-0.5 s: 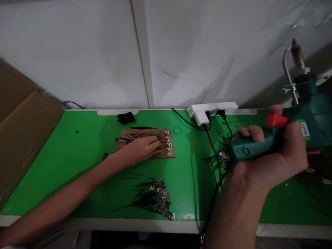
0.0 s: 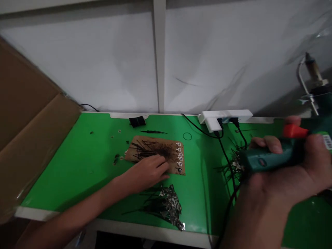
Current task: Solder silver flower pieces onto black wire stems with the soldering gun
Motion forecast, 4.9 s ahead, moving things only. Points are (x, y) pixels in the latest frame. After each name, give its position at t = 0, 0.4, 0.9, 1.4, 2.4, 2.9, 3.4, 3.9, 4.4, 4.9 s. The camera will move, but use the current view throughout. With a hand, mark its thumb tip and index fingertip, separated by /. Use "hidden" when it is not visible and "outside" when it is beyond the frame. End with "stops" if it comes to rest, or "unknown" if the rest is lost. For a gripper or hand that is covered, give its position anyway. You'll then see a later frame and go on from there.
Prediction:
green soldering gun: (316, 137) (289, 149) (276, 151) (276, 151) (290, 129) (262, 162) (224, 228) (222, 208) (224, 206) (227, 211)
small brown cardboard work pad: (156, 155) (155, 157) (155, 157) (155, 157) (155, 157) (155, 157) (155, 157) (152, 149) (151, 149) (153, 146)
left hand: (170, 176)/(164, 171) (164, 173)/(158, 173) (136, 174)/(137, 172) (138, 175)/(138, 175) (153, 140)/(153, 138) (150, 137)/(149, 139) (164, 154)/(164, 157) (166, 151)/(165, 153) (172, 168)/(170, 170) (174, 158)/(172, 161)
right hand: (312, 140)/(305, 134) (308, 141)/(297, 132) (312, 146)/(291, 132) (306, 143)/(290, 131) (279, 127)/(275, 125) (236, 162)/(238, 158) (204, 225)/(206, 217) (207, 208)/(199, 196) (209, 205)/(200, 192) (214, 207)/(206, 198)

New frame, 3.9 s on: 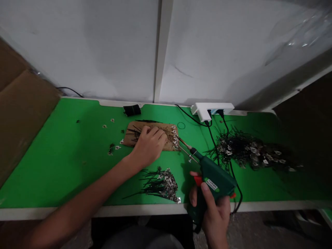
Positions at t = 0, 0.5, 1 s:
left hand: (164, 139)/(162, 140) (170, 153)/(167, 155) (171, 144)/(169, 147)

